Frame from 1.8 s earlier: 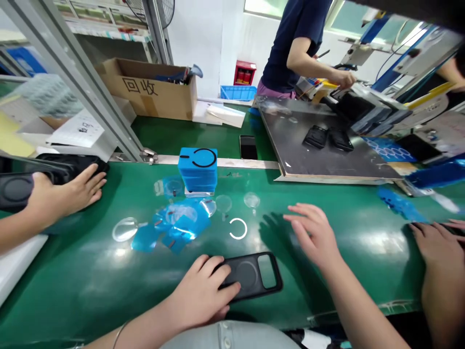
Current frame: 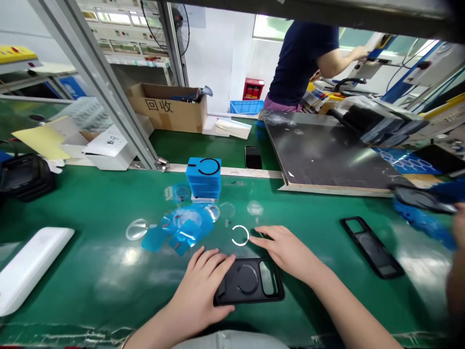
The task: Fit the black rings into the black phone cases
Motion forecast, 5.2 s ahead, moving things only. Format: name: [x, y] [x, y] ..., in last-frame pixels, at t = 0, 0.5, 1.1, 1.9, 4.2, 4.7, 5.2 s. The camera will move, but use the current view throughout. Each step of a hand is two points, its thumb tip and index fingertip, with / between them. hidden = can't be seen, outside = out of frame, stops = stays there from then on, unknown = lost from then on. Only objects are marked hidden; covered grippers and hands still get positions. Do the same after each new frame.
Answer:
black ring: [240, 236] [256, 238] [250, 278] [242, 282] [245, 274] stops
left hand: [227, 305]/[236, 258] [225, 307]/[235, 258] [229, 304]/[235, 259] [232, 308]/[240, 273] [193, 155]/[195, 156] [186, 166]/[186, 171] [211, 157]/[196, 163]
right hand: [270, 244]/[251, 242] [270, 244]/[263, 247] [264, 268]/[273, 273] [262, 273]/[255, 278] unknown

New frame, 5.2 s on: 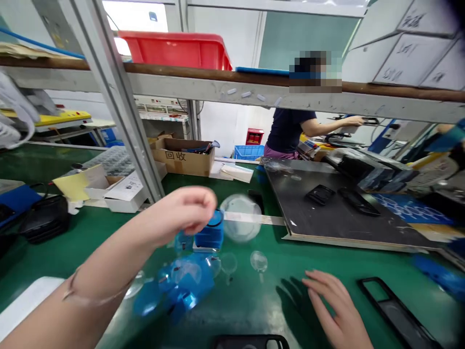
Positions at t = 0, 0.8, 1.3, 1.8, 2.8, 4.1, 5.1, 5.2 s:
black phone case: [320, 195] [281, 227] [272, 323] outside stops
black ring: [214, 218] [214, 218] [214, 218] [224, 262] [247, 339] outside stops
blue backing film: hidden hidden [210, 216] [218, 258] [242, 339] [195, 281] hidden hidden
left hand: [219, 221]/[206, 224] [198, 207]/[199, 208] [203, 210]/[207, 213] [208, 246]/[198, 262] [243, 319]/[235, 339] outside outside outside
right hand: [310, 291]/[300, 281] [295, 246]/[292, 247] outside outside outside outside outside outside

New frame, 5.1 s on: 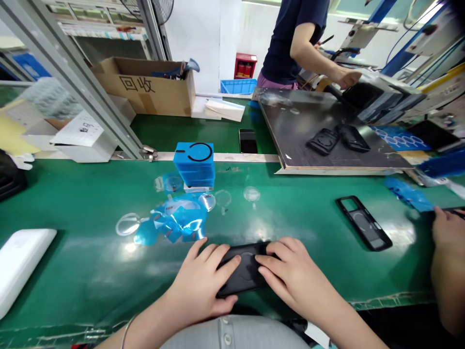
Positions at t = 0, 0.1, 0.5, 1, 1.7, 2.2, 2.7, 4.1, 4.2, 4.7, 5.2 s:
black phone case: [323, 141] [323, 141] [323, 141] [323, 141] [319, 135] [312, 143] [266, 256] [248, 268] stops
black ring: [199, 151] [199, 151] [199, 151] [199, 151] [199, 151] [199, 151] [199, 151] [199, 151] [199, 151] [201, 151] [233, 232]
blue backing film: hidden hidden hidden hidden [194, 153] [194, 153] [194, 153] [194, 153] [194, 153] [195, 153] [229, 241]
left hand: [233, 295]/[240, 260] [234, 296]/[240, 260] [229, 289]/[234, 264] [168, 201]/[172, 180] [184, 144]/[179, 146] [180, 149]/[177, 156] [182, 197]/[174, 207] [185, 144]/[178, 151] [185, 144]/[179, 152] [180, 140]/[178, 155] [225, 217]/[225, 220]
right hand: [263, 266]/[255, 260] [264, 269]/[255, 259] [259, 292]/[247, 284] [301, 206]/[291, 199] [306, 147]/[307, 147] [303, 159]/[299, 161] [293, 264]/[298, 266] [283, 239]/[274, 243] [282, 237]/[272, 242] [276, 218]/[260, 218] [242, 224]/[227, 220]

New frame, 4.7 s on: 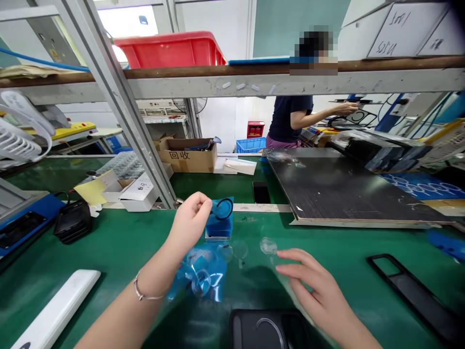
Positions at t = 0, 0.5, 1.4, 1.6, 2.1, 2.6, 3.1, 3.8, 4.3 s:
black ring: [224, 208] [250, 283] [288, 307] [284, 327] [271, 339] stops
blue backing film: [220, 210] [246, 291] [216, 263] [210, 261] hidden hidden hidden hidden hidden
left hand: [211, 202]/[208, 212] [243, 267]/[243, 271] [219, 258]/[220, 250] outside/[254, 299] outside/[258, 316] outside/[260, 330] outside/[260, 330] outside [256, 343]/[266, 332]
right hand: [291, 273]/[275, 272] [257, 275]/[244, 270] [299, 301]/[298, 301] [293, 313]/[301, 307] [283, 325]/[299, 336] [283, 322]/[282, 341] outside [319, 265]/[307, 257] [323, 194]/[332, 190]

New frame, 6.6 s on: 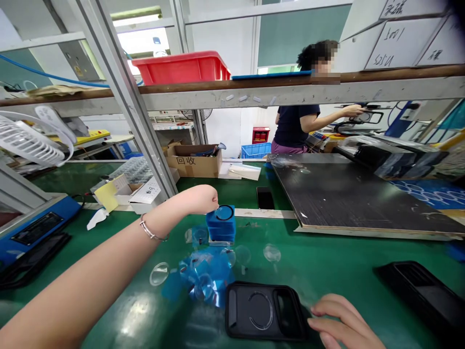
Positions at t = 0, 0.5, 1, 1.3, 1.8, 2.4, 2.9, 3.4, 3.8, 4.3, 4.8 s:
black phone case: [264, 310] [264, 310] [263, 311] [262, 311] [265, 309] [262, 302] [262, 302] [262, 302] [262, 298] [259, 302] [258, 299]
black ring: [225, 212] [225, 212] [225, 212] [225, 212] [225, 212] [250, 239] [261, 306] [282, 300] [287, 299] [267, 310] [266, 310]
blue backing film: hidden hidden [221, 213] [221, 213] [221, 213] [245, 242] [256, 319] [222, 263] [213, 262] stops
left hand: [217, 208]/[212, 211] [228, 198]/[236, 194] [201, 263]/[203, 255] [203, 253]/[201, 251] [217, 206]/[213, 212] [233, 233]/[235, 242] [260, 283]/[253, 295] [219, 251]/[218, 259] [248, 348]/[253, 283] outside/[253, 291] [254, 345]/[257, 300]

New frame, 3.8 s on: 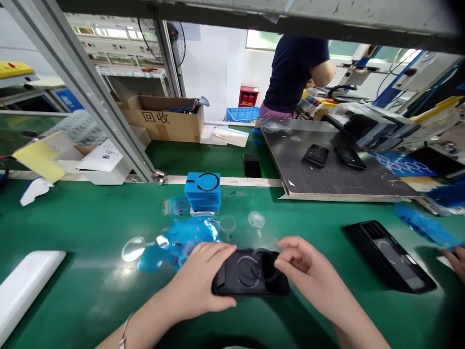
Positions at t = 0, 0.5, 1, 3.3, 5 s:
black phone case: [250, 271] [246, 274] [246, 274] [96, 210] [95, 211]
black ring: [270, 264] [251, 274] [250, 274] [98, 208] [95, 209]
left hand: [231, 308]/[237, 251] [234, 310]/[237, 258] [236, 304]/[241, 266] [92, 207]/[58, 201] [179, 233]/[183, 214]
right hand: [275, 256]/[277, 255] [261, 260]/[271, 265] [265, 268]/[259, 268] [299, 163]/[307, 159] unknown

